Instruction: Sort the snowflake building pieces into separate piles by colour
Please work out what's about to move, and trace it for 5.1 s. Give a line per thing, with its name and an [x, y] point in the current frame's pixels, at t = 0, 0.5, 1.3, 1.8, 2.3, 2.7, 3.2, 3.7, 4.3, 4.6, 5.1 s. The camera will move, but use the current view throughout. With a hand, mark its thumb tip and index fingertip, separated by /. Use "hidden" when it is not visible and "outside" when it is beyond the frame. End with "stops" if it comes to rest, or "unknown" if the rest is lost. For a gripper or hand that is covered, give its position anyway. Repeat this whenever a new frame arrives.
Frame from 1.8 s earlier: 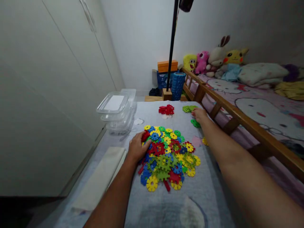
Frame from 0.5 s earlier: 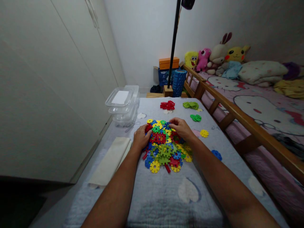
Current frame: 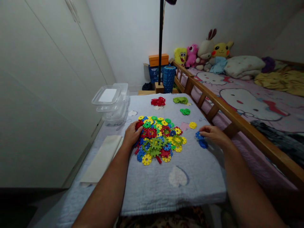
blue snowflake disc: [199, 136] [202, 141] stops
red toothed frame piece: [166, 131] [166, 131] [166, 131] [166, 133] [163, 112] [161, 105] [159, 101] [159, 101] hidden hidden hidden
yellow snowflake disc: [141, 118] [141, 118] [141, 118] [141, 118] [141, 118] [141, 118] [141, 118] [141, 118] [141, 118] [141, 118] [152, 114]
right hand: [198, 133]/[199, 133] [200, 140]/[199, 136] [167, 132]/[166, 128] [168, 131]/[167, 130] [164, 111]/[168, 112] [161, 104]/[164, 105] [159, 103]/[160, 101] [154, 109]/[153, 107] [144, 120]/[142, 121] [144, 122]/[139, 117] [152, 116]/[149, 116]

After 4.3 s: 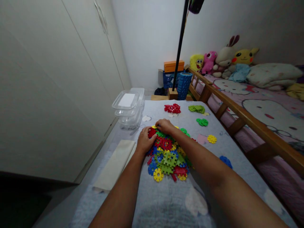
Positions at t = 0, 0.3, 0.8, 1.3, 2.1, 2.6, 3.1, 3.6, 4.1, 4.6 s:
yellow snowflake disc: [154, 127] [154, 127] [167, 122] [213, 138] [216, 139] stops
yellow snowflake disc: [192, 143] [192, 143] [192, 143] [192, 143] [192, 143] [190, 141] [190, 141] [200, 136] [209, 138] [210, 137]
right hand: [158, 127]/[155, 127] [157, 129]/[153, 123] [167, 124]/[164, 124] [214, 135]/[214, 134] [199, 139]/[197, 136] [190, 143]/[189, 141] [190, 145]/[189, 140] [203, 135]/[201, 136] [212, 134]/[211, 134] [195, 142]/[192, 141]

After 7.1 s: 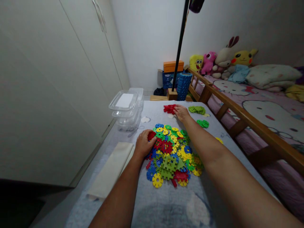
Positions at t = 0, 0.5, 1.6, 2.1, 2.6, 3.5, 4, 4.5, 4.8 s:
olive green toothed piece: hidden [185, 136] [189, 124] [200, 111] [196, 110] [194, 112] [193, 110] [196, 110] hidden
right hand: [174, 108]/[176, 105] [183, 124]/[181, 121] [192, 127]/[195, 126] [199, 112]/[200, 111] [197, 112]/[196, 109] [194, 117]/[192, 114] [194, 116]/[193, 111] [190, 128]/[187, 126] [186, 139]/[182, 135]

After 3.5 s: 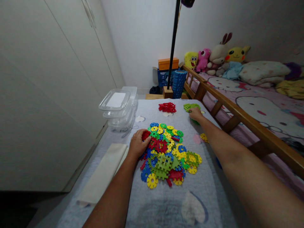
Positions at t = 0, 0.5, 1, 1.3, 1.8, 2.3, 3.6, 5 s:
green snowflake disc: [180, 134] [180, 134] [180, 134] [180, 134] [196, 122] [199, 120] [201, 123] hidden
left hand: [150, 137]/[149, 133] [150, 137]/[149, 133] [150, 137]/[149, 133] [150, 137]/[149, 133] [150, 137]/[149, 133] [150, 137]/[149, 133] [152, 137]/[151, 133] [164, 166]/[157, 145]
right hand: [190, 115]/[188, 111] [190, 114]/[188, 109] [185, 126]/[182, 124] [181, 137]/[178, 133] [198, 122]/[196, 123] [201, 119]/[199, 119] [186, 141]/[181, 139] [183, 145]/[178, 141]

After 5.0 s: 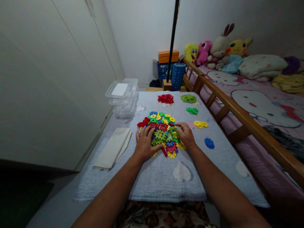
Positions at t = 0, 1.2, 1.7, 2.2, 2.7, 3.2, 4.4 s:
olive green square frame piece: hidden [177, 125] [178, 123] [178, 125] [190, 101] hidden [188, 99]
left hand: [161, 145]/[155, 129] [148, 129]/[147, 126] [148, 128]/[147, 124] [147, 128]/[143, 121] [148, 129]/[146, 123] stops
right hand: [177, 129]/[174, 126] [178, 128]/[179, 122] [180, 126]/[182, 124] [181, 124]/[183, 123] [191, 101]/[194, 100] unknown

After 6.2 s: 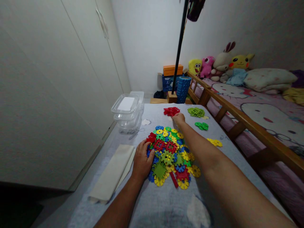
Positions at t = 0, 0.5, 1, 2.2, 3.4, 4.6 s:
red square lattice piece: [171, 147] [171, 147] [171, 147] [188, 132] [185, 133] [180, 116]
left hand: [152, 150]/[152, 144] [153, 150]/[152, 144] [154, 151]/[153, 144] [156, 140]/[155, 136] [154, 141]/[154, 137] [153, 141]/[154, 138]
right hand: [172, 118]/[173, 118] [172, 118]/[171, 118] [176, 138]/[175, 137] [191, 130]/[193, 131] [185, 136]/[186, 132] [181, 119]/[183, 119]

